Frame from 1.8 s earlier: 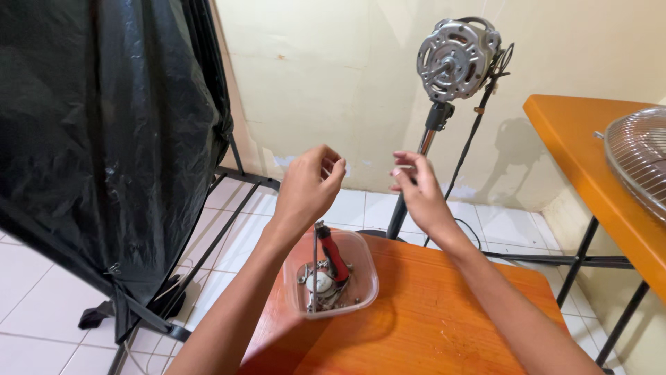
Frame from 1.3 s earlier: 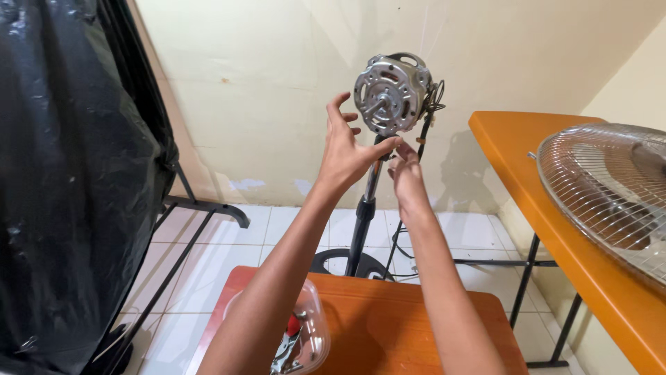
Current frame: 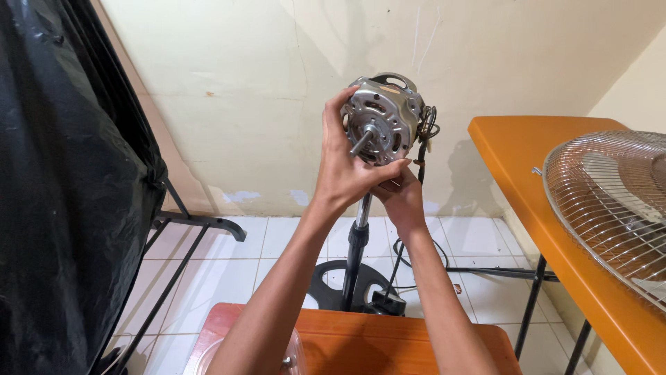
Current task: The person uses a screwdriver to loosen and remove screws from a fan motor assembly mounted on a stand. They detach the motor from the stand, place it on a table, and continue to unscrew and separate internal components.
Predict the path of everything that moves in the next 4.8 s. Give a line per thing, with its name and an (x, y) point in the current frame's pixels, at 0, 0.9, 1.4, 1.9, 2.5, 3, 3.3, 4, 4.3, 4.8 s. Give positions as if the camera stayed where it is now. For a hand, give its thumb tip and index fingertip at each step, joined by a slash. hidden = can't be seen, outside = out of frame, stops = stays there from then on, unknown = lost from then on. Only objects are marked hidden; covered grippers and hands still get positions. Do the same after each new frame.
silver fan motor assembly: (383, 121) (382, 120) (386, 122) (382, 118) (391, 105) (378, 119) (394, 198) (415, 315) (412, 356) (417, 346)
left hand: (404, 158)/(354, 87) (404, 160)/(349, 90) (409, 161)/(354, 89) (406, 152)/(349, 88) (409, 149)/(355, 60) (422, 180)/(323, 75) (442, 256)/(337, 165) (449, 345)/(363, 248) (435, 364)/(366, 282) (435, 348)/(370, 277)
right hand: (374, 179)/(379, 162) (358, 173)/(356, 162) (363, 170)/(364, 159) (384, 152)/(359, 143) (358, 151)/(356, 136) (361, 176)/(364, 159) (388, 228)/(384, 219) (412, 336)/(424, 311) outside/(426, 334) (452, 349)/(446, 351)

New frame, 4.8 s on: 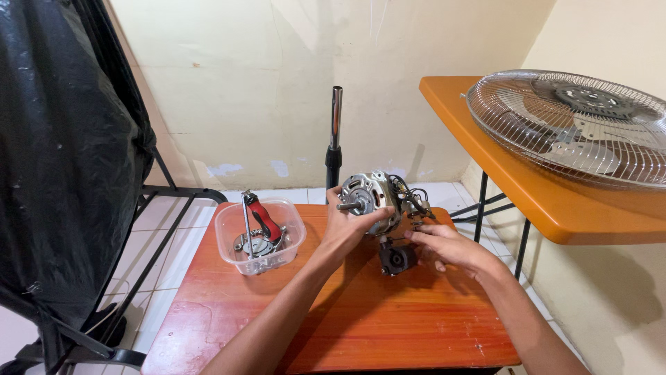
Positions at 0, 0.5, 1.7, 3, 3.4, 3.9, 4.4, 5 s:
silver fan motor assembly: (377, 205) (370, 207) (359, 216) (343, 224) (343, 229) (352, 235) (363, 222) (363, 214)
left hand: (390, 210)/(345, 186) (386, 212)/(338, 191) (326, 229)/(319, 225) (332, 244)/(317, 204) (339, 240)/(315, 200) (328, 222)/(328, 218) (336, 249)/(334, 219) (331, 255)/(334, 225)
right hand: (407, 234)/(406, 244) (414, 219)/(419, 204) (387, 205)/(381, 186) (389, 235)/(384, 217) (368, 234)/(373, 206) (356, 255)/(357, 203) (392, 212)/(382, 186) (370, 233)/(390, 179)

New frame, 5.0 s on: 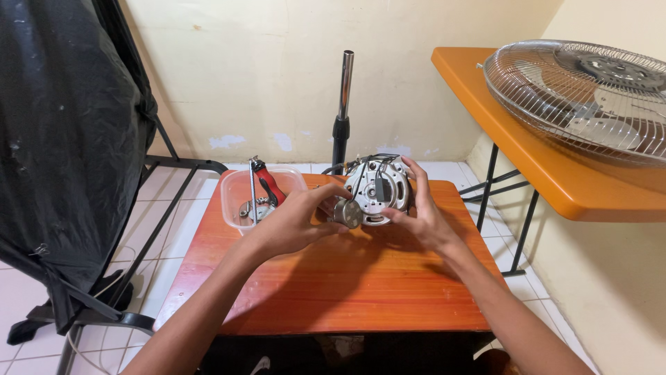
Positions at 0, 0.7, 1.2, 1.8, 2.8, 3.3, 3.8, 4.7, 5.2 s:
silver fan motor assembly: (377, 192) (380, 193) (386, 196) (388, 207) (385, 208) (381, 209) (382, 198) (384, 188) (382, 189)
left hand: (344, 231)/(348, 201) (350, 230)/(361, 207) (346, 211)/(363, 190) (373, 191)/(373, 166) (370, 164)/(383, 165) (382, 181)/(381, 174) (362, 192)/(375, 171) (370, 238)/(377, 201) (353, 172)/(353, 148)
right hand: (382, 212)/(404, 157) (389, 200)/(401, 164) (402, 203)/(401, 170) (399, 220)/(392, 186) (395, 217)/(398, 175) (394, 216)/(396, 173) (403, 192)/(399, 164) (394, 188)/(400, 159) (398, 188)/(400, 160)

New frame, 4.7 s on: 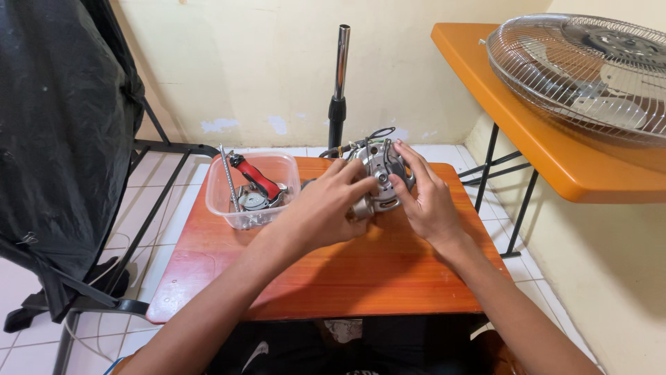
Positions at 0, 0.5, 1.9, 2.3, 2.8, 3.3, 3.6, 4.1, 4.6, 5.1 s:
silver fan motor assembly: (379, 175) (376, 176) (375, 204) (372, 205) (349, 215) stops
red and black screwdriver handle: (256, 177) (256, 177) (256, 177) (256, 177) (256, 177) (254, 173) (268, 157) (335, 124) (377, 143) (372, 139)
metal screwdriver shaft: (229, 178) (229, 178) (229, 178) (229, 178) (231, 179) (232, 180) (221, 167) (223, 86) (236, 79) (225, 74)
left hand: (366, 228)/(373, 189) (347, 159)/(348, 134) (344, 203)/(370, 151) (328, 228)/(360, 168) (273, 180)/(285, 152) (243, 164)/(234, 160) (233, 146)/(230, 145) (196, 67)/(202, 64) (203, 65)/(205, 58) (190, 66)/(195, 58)
right hand: (391, 175)/(398, 145) (395, 175)/(397, 146) (412, 188)/(416, 190) (394, 185)/(393, 167) (327, 167)/(330, 159) (263, 196)/(273, 174) (280, 173)/(281, 151) (354, 144)/(339, 117) (407, 164)/(377, 131) (400, 164)/(374, 129)

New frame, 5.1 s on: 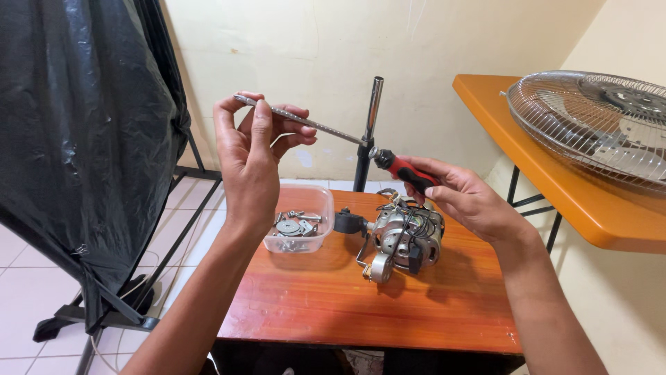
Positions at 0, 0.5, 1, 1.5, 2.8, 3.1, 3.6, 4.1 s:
silver fan motor assembly: (406, 235) (406, 235) (406, 235) (397, 234) (396, 232) (393, 231) (403, 230) (425, 226)
red and black screwdriver handle: (407, 172) (401, 180) (345, 180) (311, 183) (330, 192) (348, 218) (354, 218) (354, 208)
metal screwdriver shaft: (302, 120) (338, 148) (300, 129) (309, 115) (344, 141) (377, 179) (385, 187) (386, 181)
left hand: (259, 106)/(263, 99) (332, 143)/(335, 143) (350, 159)/(350, 155) (330, 152)/(315, 145) (351, 181)/(341, 168) (368, 255)/(371, 214) (385, 241)/(377, 221) (378, 202)/(388, 192)
right hand: (426, 194)/(402, 161) (417, 205)/(394, 169) (372, 212)/(381, 167) (373, 287)/(376, 227) (383, 258)/(398, 227) (384, 254)/(400, 223) (388, 251)/(405, 213) (433, 218)/(436, 196)

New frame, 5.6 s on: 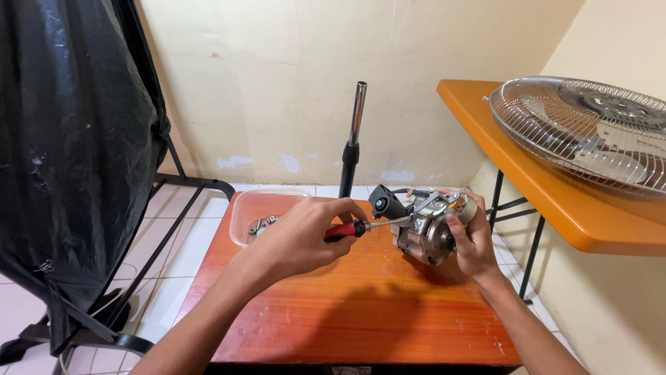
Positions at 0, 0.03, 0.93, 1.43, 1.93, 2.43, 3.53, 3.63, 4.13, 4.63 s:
silver fan motor assembly: (429, 227) (429, 226) (426, 224) (419, 216) (414, 223) (411, 223) (404, 226) (404, 225) (410, 219) (411, 216)
red and black screwdriver handle: (341, 230) (341, 229) (345, 227) (339, 214) (332, 215) (338, 221) (351, 233) stops
metal screwdriver shaft: (390, 222) (389, 222) (390, 225) (381, 211) (382, 219) (387, 223) (387, 224) (385, 222) (392, 223) (382, 226)
left hand: (355, 239)/(363, 221) (357, 238)/(364, 222) (349, 239)/(361, 219) (352, 221)/(354, 209) (343, 226)/(348, 209) (345, 233)/(356, 214) (352, 243)/(379, 222) (352, 243)/(377, 221) (356, 243)/(380, 223) (344, 241)/(368, 225)
right hand: (448, 217)/(446, 195) (448, 216)/(444, 194) (455, 213)/(451, 175) (431, 218)/(440, 182) (425, 233)/(429, 198) (426, 227)/(427, 192) (412, 238)/(416, 202) (407, 240)/(415, 204) (412, 227)/(426, 195) (420, 213)/(432, 189)

